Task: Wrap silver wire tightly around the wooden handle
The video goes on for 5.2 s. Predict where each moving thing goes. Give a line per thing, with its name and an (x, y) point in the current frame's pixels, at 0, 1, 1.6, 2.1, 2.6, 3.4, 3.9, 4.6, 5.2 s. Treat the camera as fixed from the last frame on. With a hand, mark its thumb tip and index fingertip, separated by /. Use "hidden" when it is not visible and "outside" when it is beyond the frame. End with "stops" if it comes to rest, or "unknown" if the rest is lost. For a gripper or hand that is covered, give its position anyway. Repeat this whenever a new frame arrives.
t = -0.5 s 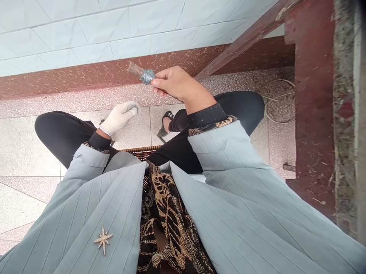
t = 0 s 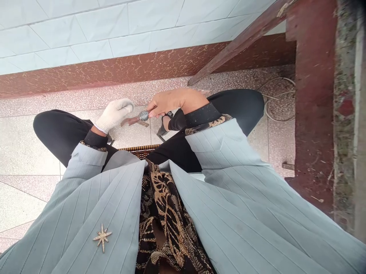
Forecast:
wooden handle: (153, 113) (158, 94) (160, 103) (153, 100) (146, 105) (153, 108) (141, 112) (150, 118) (143, 99)
silver wire: (143, 116) (147, 92) (142, 107) (140, 88) (128, 106) (135, 113) (130, 103) (136, 127) (134, 96)
left hand: (129, 109)/(131, 112) (133, 107)/(133, 112) (133, 116)/(133, 120) (132, 114)/(133, 117) (120, 116)/(123, 118) (127, 122)/(128, 124) (126, 116)/(126, 119) (128, 127)/(128, 129) (129, 124)/(131, 125)
right hand: (150, 117)/(154, 120) (144, 100)/(152, 105) (146, 112)/(151, 111) (136, 92)/(146, 100) (133, 112)/(134, 113) (140, 114)/(140, 114) (131, 116)/(136, 118) (141, 126)/(143, 127) (137, 100)/(137, 102)

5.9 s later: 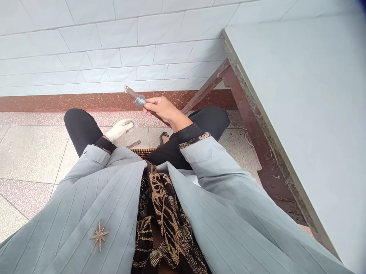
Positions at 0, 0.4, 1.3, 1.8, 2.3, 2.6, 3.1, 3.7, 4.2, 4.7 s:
wooden handle: (149, 107) (174, 102) (179, 105) (181, 107) (175, 125) (176, 108) (188, 112) (171, 118) (181, 108) (170, 123)
silver wire: (140, 100) (160, 89) (153, 130) (165, 101) (155, 128) (158, 104) (166, 113) (151, 120) (162, 104) (151, 128)
left hand: (136, 124)/(135, 128) (135, 130)/(138, 134) (144, 110)/(144, 114) (154, 134)/(154, 138) (148, 113)/(150, 115) (154, 126)/(155, 132) (154, 128)/(155, 129) (150, 112)/(151, 117) (154, 133)/(154, 136) (148, 118)/(149, 121)
right hand: (140, 105)/(144, 109) (161, 104)/(164, 102) unknown

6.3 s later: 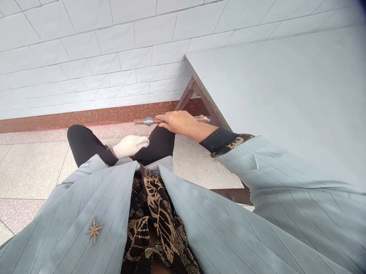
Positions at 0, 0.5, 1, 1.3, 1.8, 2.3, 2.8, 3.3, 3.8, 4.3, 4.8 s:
wooden handle: (166, 120) (160, 135) (164, 119) (167, 131) (157, 130) (168, 119) (162, 139) (166, 119) (164, 138) (162, 115) (164, 139)
silver wire: (148, 121) (145, 142) (149, 118) (151, 136) (142, 131) (152, 118) (150, 146) (150, 117) (150, 144) (148, 113) (151, 145)
left hand: (145, 143)/(145, 147) (137, 126)/(139, 130) (148, 144)/(147, 150) (142, 137)/(143, 140) (141, 130)/(142, 135) (146, 140)/(147, 144) (137, 127)/(140, 130) (147, 141)/(147, 146) (139, 132)/(142, 134) (146, 142)/(147, 147) (138, 131)/(141, 133)
right hand: (160, 124)/(156, 119) (156, 141)/(149, 142) (160, 123)/(155, 122) (163, 136)/(157, 135) (154, 134)/(147, 132) (163, 123)/(159, 120) (162, 146)/(157, 147) (161, 122)/(158, 121) (162, 144)/(157, 145) (157, 119)/(151, 114) (164, 144)/(158, 146)

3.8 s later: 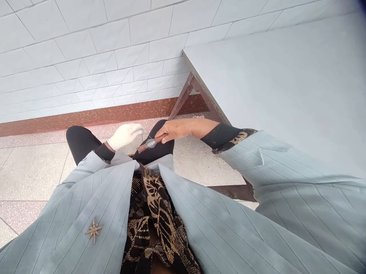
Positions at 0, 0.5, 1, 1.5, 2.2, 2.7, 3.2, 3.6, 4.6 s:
wooden handle: (164, 136) (161, 113) (164, 137) (156, 127) (164, 138) (161, 117) (165, 128) (157, 119) (157, 126)
silver wire: (150, 143) (147, 111) (151, 144) (142, 129) (151, 145) (147, 114) (149, 134) (143, 118) (143, 127)
left hand: (139, 131)/(142, 133) (146, 141)/(147, 146) (138, 130)/(141, 132) (137, 129)/(138, 133) (136, 128)/(140, 131) (143, 137)/(143, 141) (140, 132)/(143, 134) (141, 134)/(142, 138) (141, 130)/(141, 134)
right hand: (163, 142)/(157, 144) (157, 117)/(151, 112) (164, 143)/(158, 145) (154, 133)/(144, 130) (163, 144)/(159, 145) (157, 121)/(151, 119) (160, 134)/(152, 133) (153, 125)/(146, 120) (155, 133)/(145, 130)

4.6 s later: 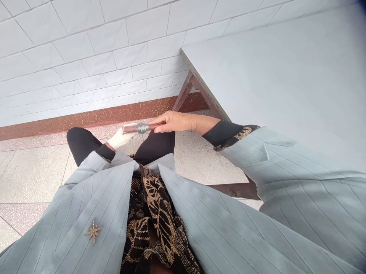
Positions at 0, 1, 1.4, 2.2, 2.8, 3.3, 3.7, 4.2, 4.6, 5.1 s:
wooden handle: (157, 126) (162, 131) (164, 103) (162, 138) (166, 118) (161, 135) (165, 106) (165, 132) (159, 117) (173, 116)
silver wire: (142, 127) (148, 136) (149, 98) (152, 142) (150, 119) (151, 139) (153, 101) (153, 138) (145, 116) (155, 119)
left hand: (140, 130)/(140, 134) (136, 122)/(139, 123) (149, 138)/(151, 142) (143, 125)/(140, 132) (151, 139)/(149, 146) (149, 133)/(145, 138) (151, 141)/(147, 148) (142, 125)/(140, 128) unknown
right hand: (154, 132)/(144, 130) (160, 137)/(151, 137) (155, 110)/(152, 107) (161, 142)/(158, 143) (161, 123)/(158, 121) (162, 142)/(160, 141) (158, 111)/(158, 111) (166, 137)/(161, 138) (153, 125)/(149, 125) (166, 121)/(161, 119)

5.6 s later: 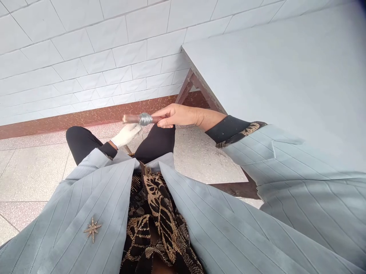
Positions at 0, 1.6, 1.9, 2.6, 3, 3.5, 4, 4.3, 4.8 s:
wooden handle: (158, 119) (163, 113) (167, 120) (166, 108) (172, 121) (162, 107) (172, 126) (165, 139) (164, 118)
silver wire: (145, 119) (150, 109) (151, 121) (154, 104) (156, 125) (149, 100) (158, 132) (155, 144) (150, 118)
right hand: (155, 127)/(148, 125) (157, 119)/(153, 117) (161, 126)/(156, 125) (159, 113)/(157, 112) (165, 127)/(160, 126) (154, 114)/(151, 114) (169, 130)/(164, 132) (167, 145)/(170, 144) (158, 124)/(155, 122)

